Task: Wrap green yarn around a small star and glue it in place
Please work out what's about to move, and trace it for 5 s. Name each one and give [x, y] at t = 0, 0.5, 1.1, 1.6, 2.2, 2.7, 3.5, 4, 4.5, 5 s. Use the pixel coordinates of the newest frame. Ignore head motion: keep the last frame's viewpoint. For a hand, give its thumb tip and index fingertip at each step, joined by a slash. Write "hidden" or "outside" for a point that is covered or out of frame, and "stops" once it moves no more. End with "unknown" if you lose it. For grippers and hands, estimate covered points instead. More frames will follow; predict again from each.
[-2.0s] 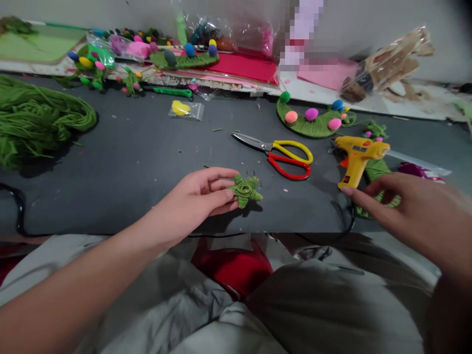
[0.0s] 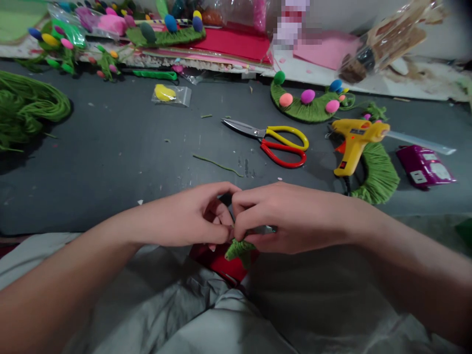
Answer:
green yarn-wrapped star: [240, 250] [241, 243] [242, 205] [242, 204] [241, 206] [239, 202] [236, 201] stops
left hand: [232, 237]/[250, 205] [234, 233]/[247, 204] [238, 209]/[245, 192] [240, 211]/[243, 195] [245, 208]/[248, 192] [247, 201]/[252, 187] [244, 200]/[250, 183] [248, 202]/[253, 183] [246, 212]/[251, 187] [243, 203]/[250, 185]
right hand: [256, 236]/[243, 248] [252, 231]/[251, 239] [256, 202]/[253, 204] [257, 199]/[253, 202] [256, 204]/[254, 210] [256, 203]/[254, 211] [252, 198]/[247, 204] [248, 201]/[244, 206] stops

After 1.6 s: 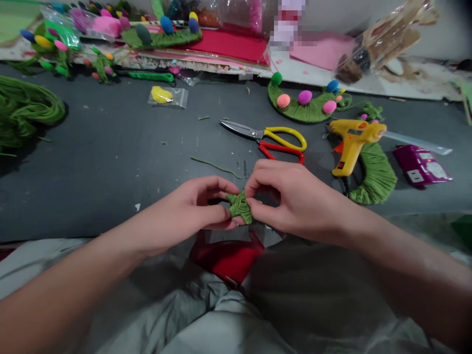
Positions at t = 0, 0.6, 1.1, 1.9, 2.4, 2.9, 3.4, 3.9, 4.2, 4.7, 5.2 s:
green yarn-wrapped star: [241, 206] [240, 208] [238, 205] [234, 204] stops
left hand: [239, 214]/[242, 197] [244, 210]/[246, 194] [245, 203]/[251, 189] [243, 203]/[248, 186] [246, 205]/[251, 186] [245, 215]/[250, 189] [241, 206]/[249, 187] [242, 206]/[248, 183] [243, 206]/[250, 185] [242, 213]/[245, 186] [242, 206]/[250, 185]
right hand: [255, 201]/[252, 204] [255, 207]/[252, 212] [255, 205]/[253, 214] [251, 201]/[246, 207] [247, 204]/[243, 209] [246, 203]/[243, 206] [247, 203]/[242, 206] [249, 204]/[244, 207] stops

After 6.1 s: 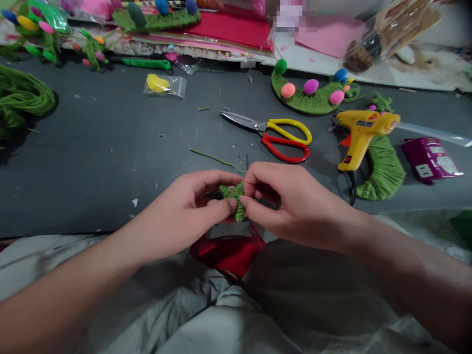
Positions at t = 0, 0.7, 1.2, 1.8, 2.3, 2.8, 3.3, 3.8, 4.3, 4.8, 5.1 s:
green yarn-wrapped star: [236, 199] [236, 199] [236, 200] [238, 196] [231, 189] [232, 186] [234, 184] [232, 186] [232, 185] [237, 189] [233, 189]
left hand: [247, 204]/[252, 182] [244, 206]/[251, 183] [243, 206]/[252, 184] [240, 209]/[250, 175] [236, 198]/[240, 169] [237, 195]/[240, 167] [238, 193]/[242, 167] [238, 195]/[241, 167] [238, 195]/[239, 167] [241, 198]/[243, 172] [236, 198]/[241, 170]
right hand: [252, 200]/[255, 203] [252, 201]/[255, 203] [252, 201]/[256, 203] [268, 197]/[242, 187] [268, 210]/[232, 191] [268, 209]/[231, 181] [271, 212]/[237, 164] [265, 211]/[234, 176] [271, 192]/[238, 180] [272, 179]/[276, 200] [250, 216]/[231, 184]

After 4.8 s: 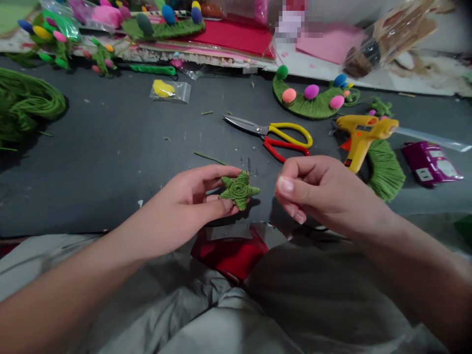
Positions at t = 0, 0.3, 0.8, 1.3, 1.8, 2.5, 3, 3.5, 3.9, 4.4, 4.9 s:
green yarn-wrapped star: [240, 191] [236, 191] [237, 190] [235, 189] [234, 187] [246, 178] [246, 178] [246, 178] [246, 178] [242, 182] [243, 180]
left hand: [244, 200]/[246, 174] [239, 200]/[244, 173] [239, 199]/[247, 173] [238, 198]/[243, 172] [236, 197]/[239, 170] [233, 175]/[228, 167] [236, 189]/[233, 173] [240, 193]/[234, 178] stops
right hand: [274, 182]/[278, 202] [253, 217]/[234, 186] [258, 216]/[236, 175] [248, 226]/[232, 187] [246, 226]/[233, 189] [265, 177]/[248, 167] [271, 171]/[262, 165] [263, 183]/[273, 189] [266, 177]/[266, 176] [260, 193]/[240, 171] [260, 194]/[240, 175]

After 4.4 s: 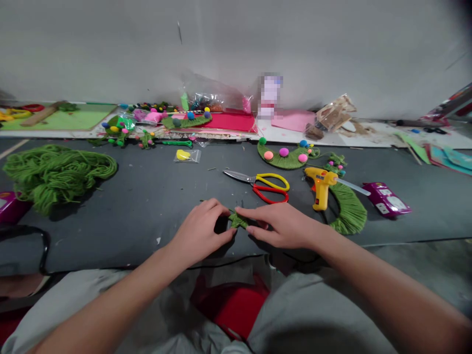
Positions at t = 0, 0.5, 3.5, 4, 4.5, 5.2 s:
green yarn-wrapped star: [237, 220] [238, 219] [241, 217] [241, 219] [241, 223] [248, 209]
left hand: [234, 228]/[229, 219] [235, 228]/[229, 219] [204, 329]/[209, 300] [236, 232]/[229, 221] [233, 234]/[231, 223] [215, 238]/[212, 242]
right hand: [251, 228]/[236, 212] [251, 229]/[236, 215] [249, 225]/[253, 229] [252, 222]/[253, 216] [243, 216]/[249, 215] [251, 198]/[254, 202]

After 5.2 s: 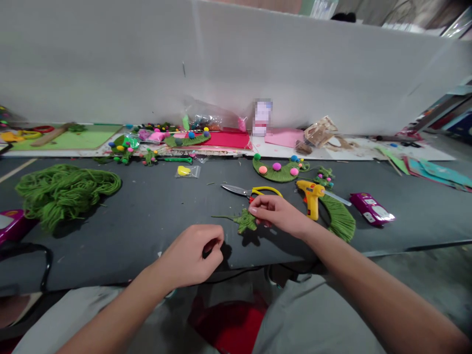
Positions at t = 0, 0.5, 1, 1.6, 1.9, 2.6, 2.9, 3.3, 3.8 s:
left hand: [215, 249]/[212, 253] [235, 233]/[226, 246] [238, 234]/[227, 245] [235, 233]/[228, 242] [235, 231]/[228, 241] [238, 232]/[231, 242] stops
right hand: [247, 210]/[251, 214] [239, 229]/[235, 228] [237, 238]/[238, 241] [236, 237]/[237, 241] [236, 236]/[237, 240] [236, 237]/[240, 244] [235, 238]/[239, 243] [238, 241]/[242, 244] [243, 227]/[254, 238]

